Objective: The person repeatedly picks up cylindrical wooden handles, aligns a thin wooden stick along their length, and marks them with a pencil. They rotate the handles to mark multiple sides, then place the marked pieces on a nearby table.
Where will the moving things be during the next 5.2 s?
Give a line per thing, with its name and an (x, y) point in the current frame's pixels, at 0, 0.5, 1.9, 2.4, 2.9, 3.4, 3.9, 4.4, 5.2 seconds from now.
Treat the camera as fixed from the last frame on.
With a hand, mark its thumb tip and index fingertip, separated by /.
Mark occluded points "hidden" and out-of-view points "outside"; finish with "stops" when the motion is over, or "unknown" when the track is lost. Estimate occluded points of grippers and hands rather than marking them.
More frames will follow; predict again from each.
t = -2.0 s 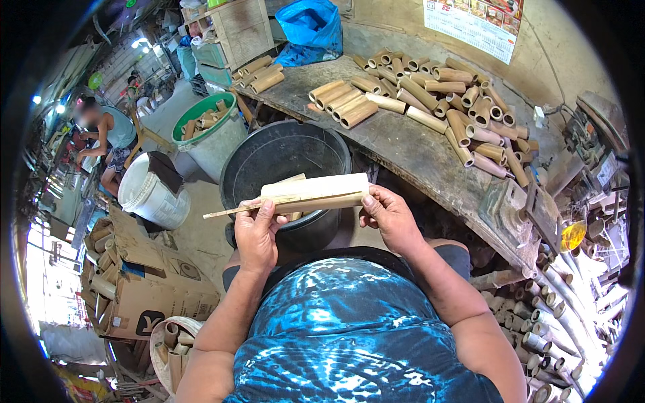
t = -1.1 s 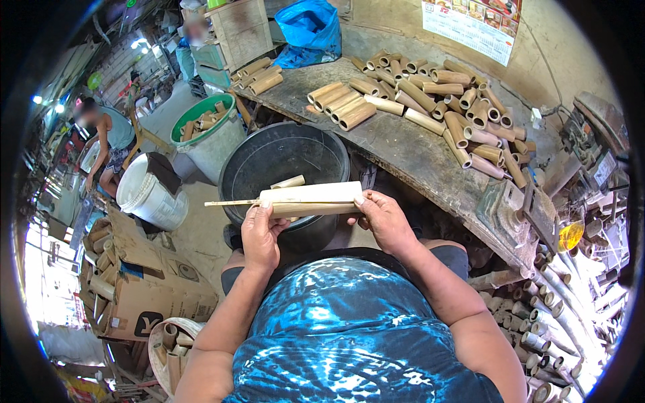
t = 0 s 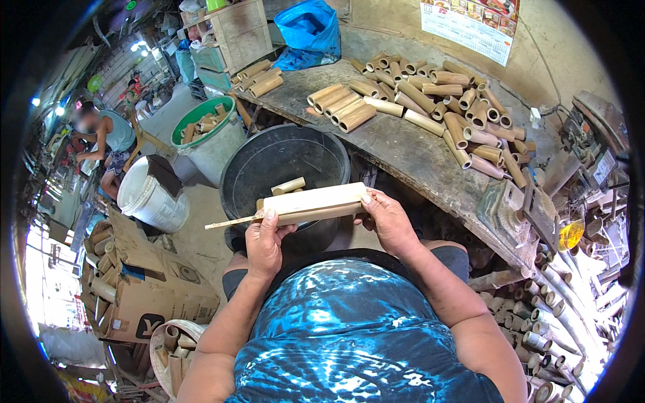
pale bamboo tube: (314, 204) (319, 201) (317, 205) (316, 204) (316, 202) (312, 202) (308, 205) (310, 207) (306, 253)
thin wooden measuring stick: (283, 214) (288, 215) (291, 217) (288, 216) (287, 218) (284, 214) (281, 215) (282, 219) (277, 255)
short yellow pencil: hidden (386, 202) (389, 200) (389, 201) (389, 205) (388, 210) (383, 219) (383, 217) (360, 246)
left hand: (268, 211)/(282, 209) (274, 214)/(287, 208) (283, 215)/(292, 222) (278, 214)/(289, 220) (280, 217)/(295, 218) (272, 211)/(291, 210) (264, 213)/(283, 213) (269, 219)/(285, 213) (265, 249)/(284, 251)
right hand: (364, 196)/(355, 198) (368, 195)/(370, 191) (369, 199)/(366, 197) (369, 196)/(369, 195) (371, 195)/(367, 191) (370, 199)/(363, 187) (365, 206)/(359, 190) (367, 204)/(362, 194) (354, 254)/(348, 248)

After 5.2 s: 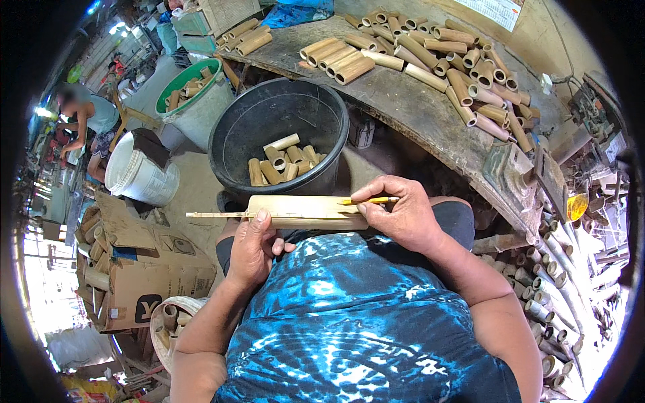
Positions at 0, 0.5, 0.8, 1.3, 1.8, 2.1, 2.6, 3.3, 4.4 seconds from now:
pale bamboo tube: (307, 212) (306, 214) (305, 216) (305, 216) (305, 218) (304, 218) (302, 217) (297, 217) (292, 217)
thin wooden measuring stick: (274, 216) (273, 219) (272, 220) (271, 221) (270, 223) (268, 223) (264, 222) (259, 224) (256, 226)
short yellow pencil: (369, 200) (368, 206) (368, 209) (359, 208) (358, 211) (351, 209) (346, 211) (333, 212) (322, 214)
right hand: (363, 211)/(356, 203) (361, 212)/(358, 207) (360, 214)/(359, 210) (353, 213)/(352, 209) (353, 217)/(349, 212) (344, 215)/(343, 210) (337, 218)/(337, 211) (325, 219)/(326, 212) (316, 220)/(315, 213)

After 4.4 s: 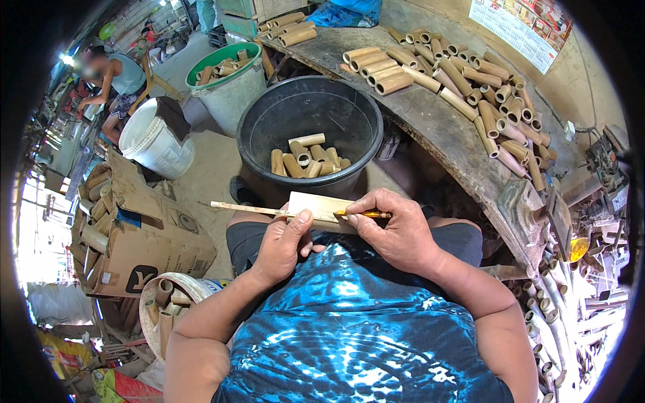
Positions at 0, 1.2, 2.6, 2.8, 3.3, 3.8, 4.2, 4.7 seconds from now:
pale bamboo tube: (329, 212) (324, 210) (350, 180) (351, 184) (353, 183) (351, 183) (347, 188) (337, 216)
thin wooden measuring stick: (289, 214) (287, 214) (315, 192) (315, 195) (315, 198) (315, 196) (311, 198) (297, 220)
short yellow pencil: (363, 214) (352, 211) (429, 183) (433, 185) (436, 182) (432, 184) (430, 189) (400, 210)
left hand: (304, 209)/(319, 213) (306, 211)/(321, 213) (298, 188)/(311, 176) (300, 192)/(311, 177) (301, 196)/(308, 169) (292, 195)/(307, 172) (289, 197)/(304, 174) (287, 215)/(301, 203)
right hand: (356, 218)/(356, 212) (346, 218)/(346, 211) (411, 194)/(414, 188) (416, 192)/(415, 190) (421, 183)/(417, 182) (416, 188)/(414, 182) (414, 197)/(410, 187) (400, 214)/(393, 207)

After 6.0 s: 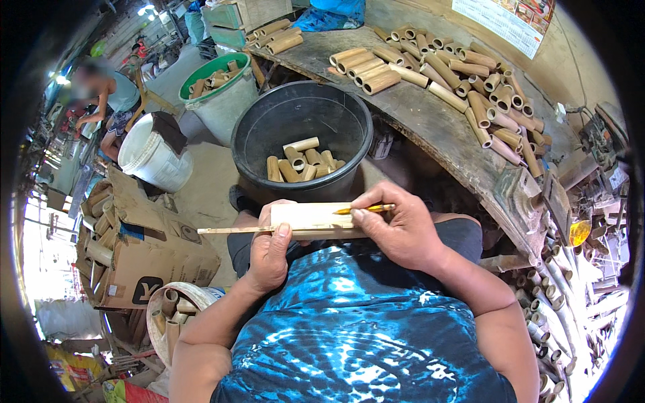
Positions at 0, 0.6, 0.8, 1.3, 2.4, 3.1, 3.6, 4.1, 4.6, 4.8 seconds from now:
pale bamboo tube: (319, 220) (314, 220) (314, 220) (318, 197) (328, 185) (329, 183) (327, 206) (325, 221) stops
thin wooden measuring stick: (282, 228) (275, 230) (275, 230) (282, 213) (292, 205) (296, 196) (293, 209) (292, 225) stops
short yellow pencil: (365, 210) (344, 218) (344, 218) hidden (424, 185) (417, 194) (435, 188) (394, 209) (390, 214) (391, 218)
left hand: (284, 224)/(294, 206) (286, 225)/(294, 210) (286, 226)/(294, 209) (267, 212)/(276, 191) (280, 206)/(280, 177) (276, 198)/(289, 179) (275, 206)/(296, 199) (278, 222)/(291, 210) stops
right hand: (358, 214)/(359, 210) (338, 220)/(339, 214) (339, 219)/(340, 214) (397, 194)/(392, 183) (400, 174)/(398, 169) (397, 177)/(392, 170) (459, 158)/(428, 166) (384, 215)/(382, 211) (384, 221)/(380, 216) (385, 222)/(382, 218)

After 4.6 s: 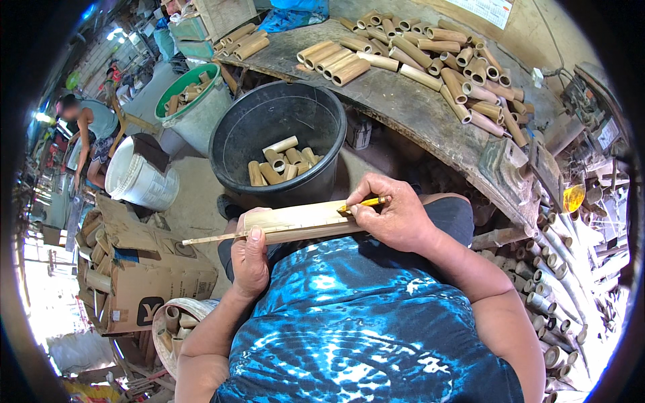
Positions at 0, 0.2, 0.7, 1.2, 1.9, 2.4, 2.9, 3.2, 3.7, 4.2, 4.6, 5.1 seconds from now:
pale bamboo tube: (304, 222) (304, 222) (305, 223) (290, 221) (290, 222) (269, 177) (300, 178) (300, 178) (300, 178) (300, 178) hidden hidden
thin wooden measuring stick: (270, 231) (270, 230) (270, 231) (254, 236) (254, 235) (237, 178) (236, 177) (240, 179) (243, 176) (256, 142) (254, 138) (292, 159)
short yellow pencil: (365, 204) (366, 208) (367, 206) (310, 217) (307, 220) (389, 136) (423, 137) (422, 134) (420, 127) (417, 117) hidden hidden
streaked tan bamboo tube: (352, 73) (352, 73) (352, 73) (352, 73) (352, 73) (352, 73) (352, 73) (352, 73) (371, 67) (363, 97) (370, 106) (340, 135)
left hand: (255, 229)/(267, 215) (255, 229)/(269, 215) (257, 229)/(269, 215) (266, 231)/(270, 214) (266, 231)/(275, 217) (220, 188)/(232, 183) (236, 172)/(240, 178) (244, 172)/(246, 181) (245, 172)/(247, 178) (239, 154)/(250, 150) (228, 151)/(240, 153) (276, 155)/(290, 143)
right hand: (359, 211)/(355, 208) (360, 213)/(357, 210) (360, 210)/(358, 208) (302, 224)/(302, 217) (300, 227)/(301, 218) (384, 135)/(382, 134) (422, 117)/(419, 124) (356, 104)/(348, 95) (383, 80)/(384, 75) (402, 108)/(401, 112) (411, 116)/(407, 124) (389, 135)/(392, 148)

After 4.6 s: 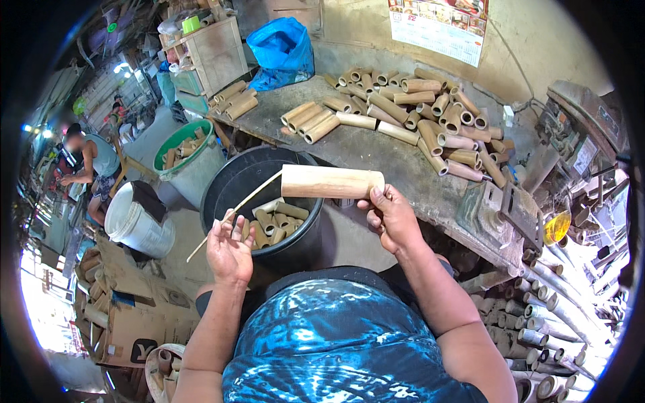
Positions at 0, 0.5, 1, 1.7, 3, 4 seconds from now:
thin wooden measuring stick: (234, 212) (266, 233) (252, 240) (264, 232) (261, 240) (259, 282)
short yellow pencil: hidden hidden hidden (357, 229) hidden (335, 265)
streaked tan bamboo tube: (333, 182) (305, 213) (286, 223) (286, 222) (283, 231) (284, 278)
left hand: (212, 223)/(222, 225) (251, 230)/(264, 218) (238, 237)/(238, 220) (244, 228)/(252, 227) (243, 239)/(248, 238) (246, 278)/(247, 281)
right hand: (374, 186)/(371, 193) (352, 207)/(356, 220) (336, 212)/(335, 224) (330, 221)/(335, 216) (355, 215)/(347, 216) (327, 271)/(325, 269)

